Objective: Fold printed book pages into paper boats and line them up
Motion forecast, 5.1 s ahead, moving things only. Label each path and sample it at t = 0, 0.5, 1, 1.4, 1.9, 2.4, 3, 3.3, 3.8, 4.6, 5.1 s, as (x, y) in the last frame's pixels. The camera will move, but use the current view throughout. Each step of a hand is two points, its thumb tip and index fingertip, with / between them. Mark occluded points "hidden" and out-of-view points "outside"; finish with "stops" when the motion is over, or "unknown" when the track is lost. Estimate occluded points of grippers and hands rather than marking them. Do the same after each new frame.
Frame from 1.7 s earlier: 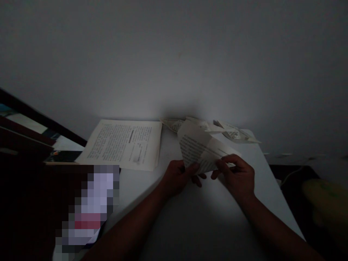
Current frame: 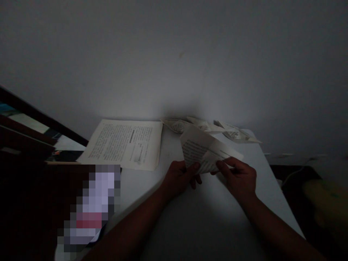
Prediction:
partly folded printed book page: (206, 152) (207, 153) (208, 153) (207, 153) (203, 162) (203, 159) (203, 158) (198, 150) (197, 149) (202, 150) (207, 157)
left hand: (200, 164)/(199, 180) (198, 170)/(193, 184) (198, 171)/(192, 185) (198, 172)/(192, 184) (201, 180)/(206, 178) (201, 178)/(207, 178) (202, 176)/(209, 176) (200, 168)/(201, 176) (199, 165)/(201, 173) (201, 165)/(203, 169) (202, 169)/(202, 172)
right hand: (216, 162)/(217, 169) (217, 161)/(219, 169) (217, 161)/(220, 168) (217, 161)/(219, 169) (216, 165)/(222, 173) (216, 165)/(221, 172) (217, 163)/(224, 158) (217, 161)/(218, 155) (202, 167)/(206, 174) (206, 166)/(209, 170) (232, 149)/(234, 153)

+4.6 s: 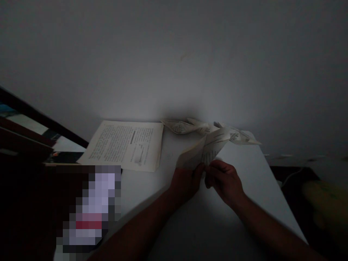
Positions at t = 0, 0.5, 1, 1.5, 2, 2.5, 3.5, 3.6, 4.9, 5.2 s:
partly folded printed book page: (203, 151) (208, 158) (204, 154) (204, 154) (201, 154) (208, 181) (209, 179) (206, 182) (199, 168) (199, 168)
left hand: (201, 166)/(204, 170) (203, 170)/(202, 173) (202, 170)/(205, 170) (203, 171)/(204, 176) (199, 173)/(202, 177) (200, 197)/(196, 197) (196, 164)/(186, 170) (194, 161)/(185, 163) (195, 190)/(197, 166) (195, 187)/(197, 166)
right hand: (207, 167)/(210, 172) (232, 150)/(235, 154) (230, 152)/(233, 157) (217, 158)/(223, 170) (244, 145)/(235, 148) (218, 183)/(206, 173) (222, 161)/(220, 153) (217, 164)/(216, 159) (206, 187)/(200, 168) (205, 187)/(201, 168)

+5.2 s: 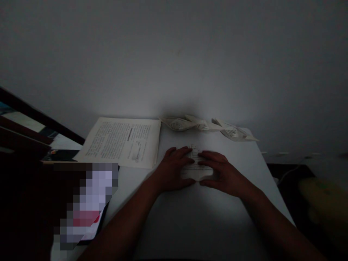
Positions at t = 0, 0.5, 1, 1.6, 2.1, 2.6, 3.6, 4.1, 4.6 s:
partly folded printed book page: (196, 165) (196, 160) (197, 158) (196, 158) (196, 162) stops
left hand: (192, 183)/(194, 162) (192, 171)/(191, 170) (189, 171)/(191, 164) (189, 165)/(188, 166) (188, 163)/(185, 165) (188, 163)/(182, 163) (190, 164)/(184, 158) (177, 166)/(173, 156) (172, 167)/(168, 164)
right hand: (202, 183)/(198, 164) (205, 176)/(201, 168) (209, 166)/(208, 165) (205, 165)/(206, 165) (205, 162)/(208, 161) (204, 160)/(209, 160) (195, 164)/(204, 148) (201, 164)/(208, 148) (215, 165)/(218, 157)

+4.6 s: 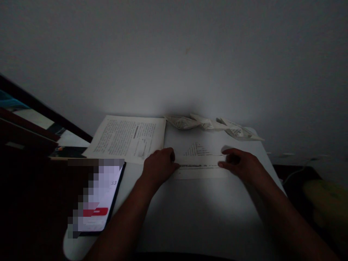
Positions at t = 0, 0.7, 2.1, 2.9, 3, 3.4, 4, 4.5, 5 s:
partly folded printed book page: (198, 160) (205, 159) (216, 159) (201, 159) stops
left hand: (176, 165)/(172, 162) (204, 173)/(200, 162) (185, 160)/(189, 139) (191, 168)/(192, 168) (191, 169)/(191, 169) (190, 163)/(186, 167) (188, 162)/(183, 162) (189, 162)/(188, 154) (198, 164)/(191, 154)
right hand: (219, 163)/(222, 156) (214, 160)/(215, 155) (225, 150)/(224, 144) (208, 172)/(206, 170) (210, 172)/(208, 172) (213, 166)/(212, 166) (212, 163)/(218, 167) (212, 162)/(217, 165) (207, 164)/(213, 155)

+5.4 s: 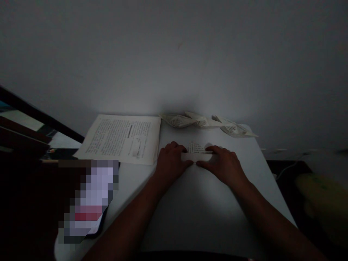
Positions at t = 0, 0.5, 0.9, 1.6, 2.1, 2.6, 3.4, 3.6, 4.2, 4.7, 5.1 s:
partly folded printed book page: (196, 153) (195, 154) (193, 154) (197, 154) (197, 154) (198, 156) (203, 157) (197, 154) (210, 180) (207, 188) (204, 188)
left hand: (191, 162)/(186, 152) (176, 161)/(178, 152) (166, 161)/(171, 154) (194, 163)/(190, 160) (193, 163)/(189, 160) (193, 164)/(191, 159) (197, 163)/(197, 162) (191, 155)/(189, 157) (206, 170)/(201, 177) (209, 170)/(202, 176) (202, 165)/(200, 164)
right hand: (199, 162)/(206, 150) (204, 162)/(210, 151) (204, 162)/(210, 151) (206, 162)/(209, 149) (220, 163)/(220, 155) (215, 161)/(213, 157) (226, 151)/(220, 148) (230, 150)/(221, 149) (216, 160)/(211, 157) (210, 162)/(213, 168) (208, 163)/(212, 168)

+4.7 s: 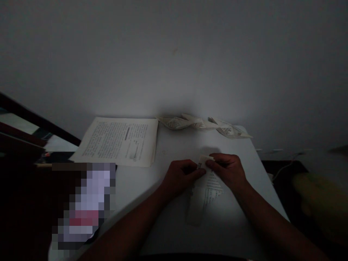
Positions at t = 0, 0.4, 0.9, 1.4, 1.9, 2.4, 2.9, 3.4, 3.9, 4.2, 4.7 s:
partly folded printed book page: (204, 189) (201, 189) (201, 190) (203, 194) (202, 194) (199, 187) (199, 184) (194, 186) (195, 186) (196, 187) (197, 188)
left hand: (205, 171)/(198, 177) (198, 167)/(197, 165) (202, 167)/(197, 163) (203, 168)/(201, 169) (199, 167)/(196, 162) (194, 163)/(191, 161) (193, 161)/(191, 157) (195, 162)/(195, 160) (197, 162)/(198, 160) (198, 163)/(199, 161) (199, 165)/(195, 163)
right hand: (206, 163)/(210, 169) (205, 164)/(208, 169) (203, 167)/(208, 172) (204, 167)/(210, 173) (204, 167)/(208, 171) (201, 168)/(205, 170) (202, 166)/(203, 165) (201, 168)/(203, 171) (203, 167)/(202, 167) (203, 167)/(201, 166) (202, 168)/(203, 169)

